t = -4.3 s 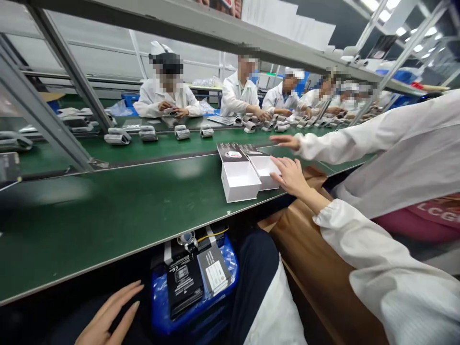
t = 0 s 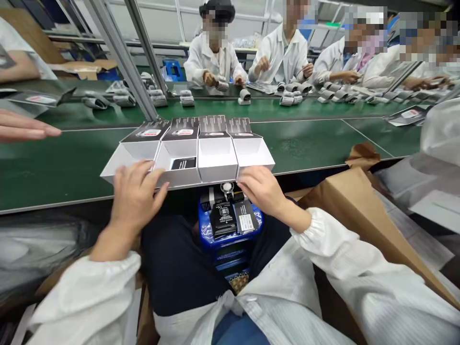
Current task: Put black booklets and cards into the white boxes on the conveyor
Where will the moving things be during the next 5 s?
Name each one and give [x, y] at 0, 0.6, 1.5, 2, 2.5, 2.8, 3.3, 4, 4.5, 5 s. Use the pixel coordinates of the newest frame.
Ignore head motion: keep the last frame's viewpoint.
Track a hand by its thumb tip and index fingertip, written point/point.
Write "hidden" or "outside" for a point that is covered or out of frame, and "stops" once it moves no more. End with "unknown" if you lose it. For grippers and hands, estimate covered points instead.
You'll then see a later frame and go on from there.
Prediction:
open white box with dark lid: hidden [301, 146] [301, 146] [301, 146] [296, 138] [281, 146] [283, 150] stops
black booklet with card: [173, 160] [145, 165] [145, 165] [145, 165] [145, 165] [145, 165] [145, 165] hidden hidden hidden
black booklet with card: hidden [233, 216] [218, 159] stops
black booklet with card: hidden hidden [233, 217] [246, 204] [248, 159] stops
black booklet with card: hidden hidden hidden hidden hidden hidden [233, 219] [278, 153] stops
black booklet with card: hidden hidden hidden hidden hidden hidden hidden hidden [234, 218] [289, 181]
left hand: [171, 188]/[172, 178] [217, 235]/[227, 229] [216, 237]/[228, 230] [238, 214]/[250, 206] [221, 219]/[223, 211] [221, 227]/[225, 214] [215, 239]/[222, 235] [223, 227]/[225, 213] [217, 239]/[227, 233] [273, 189]/[290, 176]
right hand: [236, 191]/[235, 187] [247, 222]/[248, 224] [249, 229]/[244, 224] [260, 210]/[250, 203] [294, 139]/[292, 147] [278, 173]/[273, 171] [248, 225]/[250, 227] [279, 173]/[276, 169] [248, 226]/[251, 227] [301, 182]/[287, 176]

